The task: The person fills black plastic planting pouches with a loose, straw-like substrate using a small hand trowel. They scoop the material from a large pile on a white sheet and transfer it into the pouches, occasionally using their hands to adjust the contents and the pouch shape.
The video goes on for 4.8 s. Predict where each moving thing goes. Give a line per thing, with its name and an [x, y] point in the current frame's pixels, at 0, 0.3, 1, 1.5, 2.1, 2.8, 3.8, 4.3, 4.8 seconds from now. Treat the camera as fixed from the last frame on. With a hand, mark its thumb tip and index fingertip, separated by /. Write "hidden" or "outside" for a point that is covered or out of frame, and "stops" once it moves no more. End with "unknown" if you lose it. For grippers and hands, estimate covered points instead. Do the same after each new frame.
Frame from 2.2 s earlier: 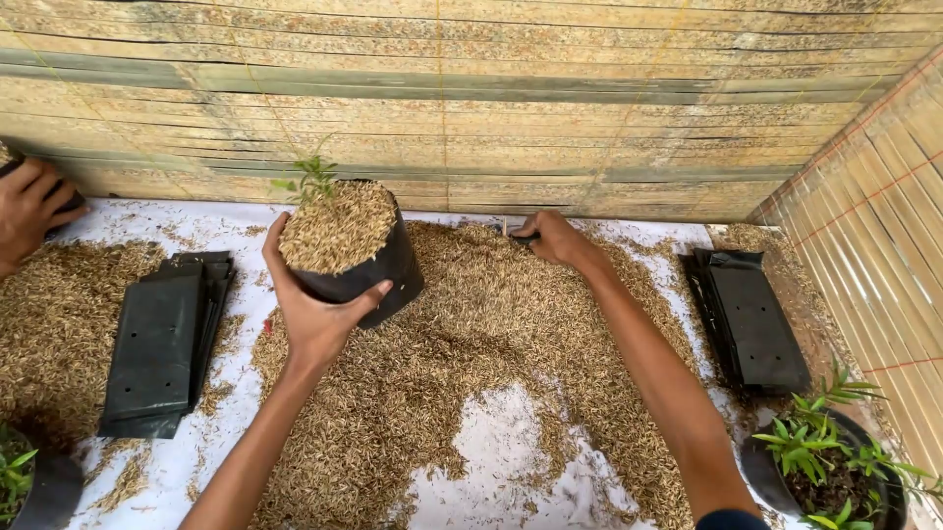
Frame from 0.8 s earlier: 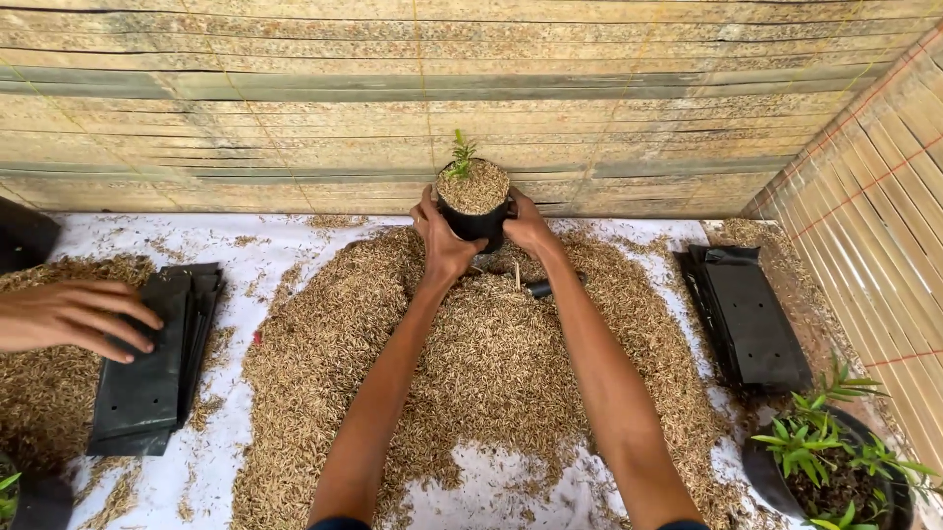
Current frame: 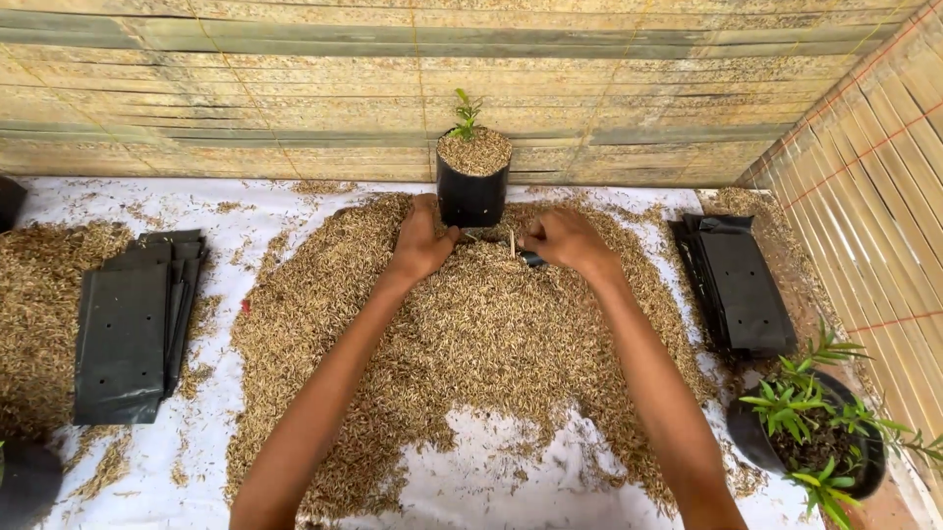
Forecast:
small black hand trowel: [519, 253] [522, 257] [609, 187] [559, 198] [559, 213] [507, 213] [440, 215] [439, 227] [429, 212]
left hand: [454, 231]/[435, 201] [460, 274]/[452, 243] [457, 320]/[463, 285] [363, 484]/[370, 471] [342, 494]/[350, 475] [355, 500]/[364, 487] stops
right hand: [531, 252]/[532, 244] [551, 272]/[544, 260] [647, 212]/[645, 193] [588, 208]/[577, 199] [592, 223]/[575, 215] [560, 238]/[534, 201] [469, 247]/[444, 207] [482, 261]/[447, 221] [467, 243]/[451, 208]

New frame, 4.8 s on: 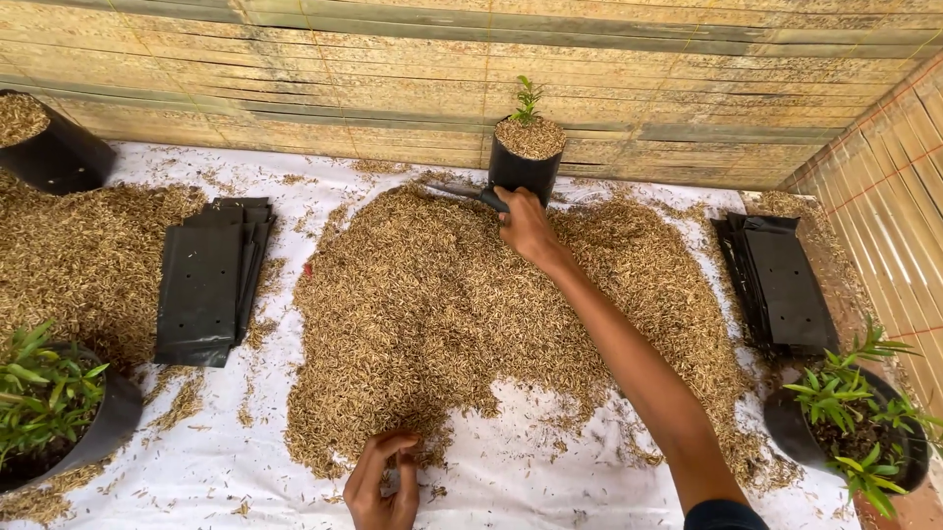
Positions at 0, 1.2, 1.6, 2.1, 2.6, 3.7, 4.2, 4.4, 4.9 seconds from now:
small black hand trowel: [474, 193] [490, 197] [584, 455] [608, 478] stops
black plastic planting pouch: [788, 286] [788, 286] [788, 286] [788, 286] [811, 286] [579, 387] [559, 400] [553, 385] [564, 382]
left hand: [407, 456]/[416, 440] [404, 458]/[414, 450] [406, 476]/[406, 454] [424, 458]/[421, 440] [427, 447]/[437, 433] [535, 412]/[555, 372] [532, 387]/[551, 367] [523, 382]/[549, 356] [511, 370]/[535, 328]
right hand: [512, 223]/[498, 189] [540, 244]/[521, 196] [655, 482]/[624, 449] [747, 341]/[762, 321] [743, 292]/[764, 330] [674, 407]/[644, 368] [586, 433]/[561, 415] [588, 427]/[559, 426] [567, 434]/[573, 394]

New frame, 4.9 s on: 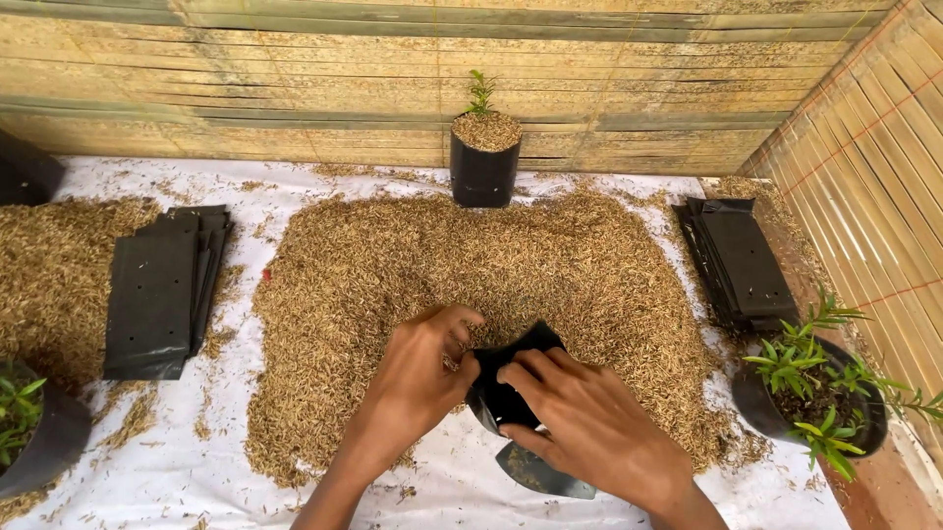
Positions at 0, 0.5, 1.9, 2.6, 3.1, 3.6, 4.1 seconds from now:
right hand: [513, 426]/[519, 386] [540, 415]/[495, 344] [528, 407]/[509, 387] [547, 393]/[495, 361] [543, 398]/[487, 362] [531, 397]/[491, 378] [542, 400]/[494, 371]

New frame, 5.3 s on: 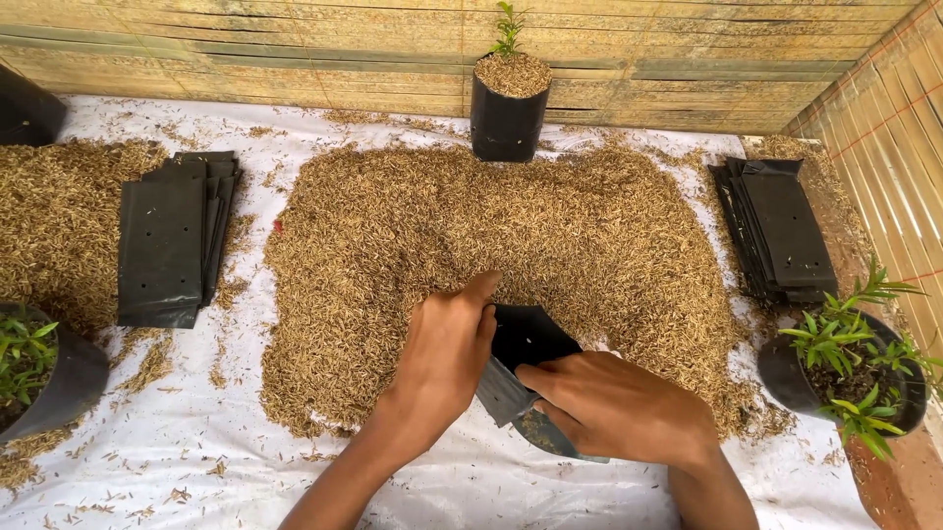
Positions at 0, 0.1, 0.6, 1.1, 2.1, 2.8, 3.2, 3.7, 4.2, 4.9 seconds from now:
small black hand trowel: [554, 436] [554, 436] [554, 436] [554, 436] [554, 436] [554, 436] [609, 416] [515, 444] [536, 386] [565, 305]
black plastic planting pouch: [520, 356] [522, 353] [522, 348] [521, 350] [523, 356] [515, 334] [515, 335] [436, 316] [456, 330] [537, 365]
left hand: [474, 317]/[497, 273] [477, 315]/[500, 274] [487, 314]/[506, 274] [511, 321]/[534, 299] [479, 341]/[492, 277] [448, 314]/[471, 290] [449, 320]/[477, 294] [383, 322]/[392, 254] [396, 336]/[412, 269] [485, 348]/[515, 326]
right hand: [557, 410]/[552, 410] [554, 409]/[545, 402] [539, 424]/[549, 424] [537, 389]/[528, 376] [525, 350]/[495, 330] [635, 415]/[621, 388] [654, 440]/[636, 407] [565, 463]/[553, 445] [507, 363]/[503, 351] [574, 309]/[570, 294]

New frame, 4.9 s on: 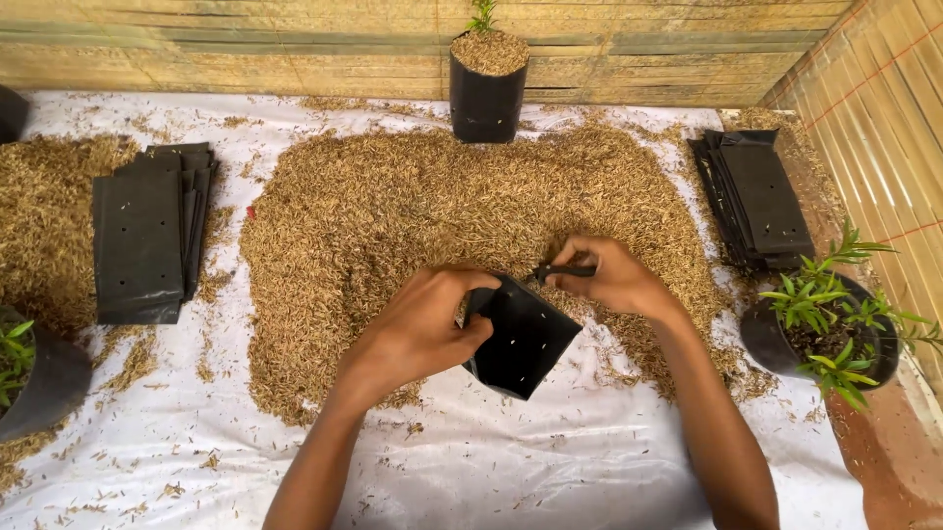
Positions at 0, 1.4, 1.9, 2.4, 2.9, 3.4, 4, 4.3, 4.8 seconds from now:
small black hand trowel: [542, 272] [551, 268] [664, 265] [565, 255] [547, 237] [586, 223] [594, 264] [582, 269] [556, 285]
black plastic planting pouch: [520, 336] [521, 314] [520, 300] [522, 305] [515, 302] [508, 304] [502, 319] [521, 322] [525, 320]
left hand: [468, 322]/[497, 300] [469, 322]/[485, 271] [469, 320]/[477, 270] [472, 315]/[483, 270] [464, 319]/[478, 272] [459, 314]/[477, 276] [457, 302]/[490, 250] [465, 310]/[494, 270] [460, 321]/[493, 247]
right hand: [556, 284]/[551, 270] [629, 318]/[625, 294] [712, 284]/[705, 281] [587, 261]/[570, 258] [563, 253]/[544, 238] [646, 253]/[625, 227] [664, 308]/[637, 275] [637, 308]/[618, 283] [609, 327]/[585, 295]

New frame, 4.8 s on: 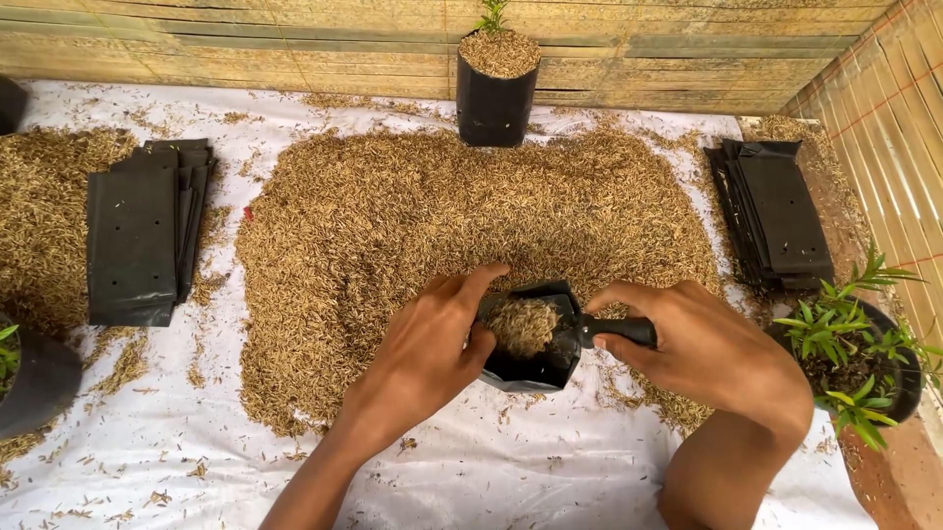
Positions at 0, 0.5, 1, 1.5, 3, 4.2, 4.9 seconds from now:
small black hand trowel: [560, 327] [525, 325] [526, 324] [515, 331] [532, 303] [526, 338] [524, 349]
black plastic planting pouch: [526, 343] [508, 340] [511, 344] [504, 350] stops
left hand: [458, 337]/[495, 260] [445, 332]/[471, 272] [445, 326]/[477, 266] [443, 322]/[468, 280] [458, 382]/[453, 366] [443, 388]/[446, 386] [436, 392]/[439, 387]
right hand: [615, 348]/[591, 313] [531, 349]/[530, 321] [537, 338]/[538, 328] [536, 354]/[524, 338] [534, 303]/[542, 285] [537, 345]/[532, 331] [534, 362]/[525, 338]

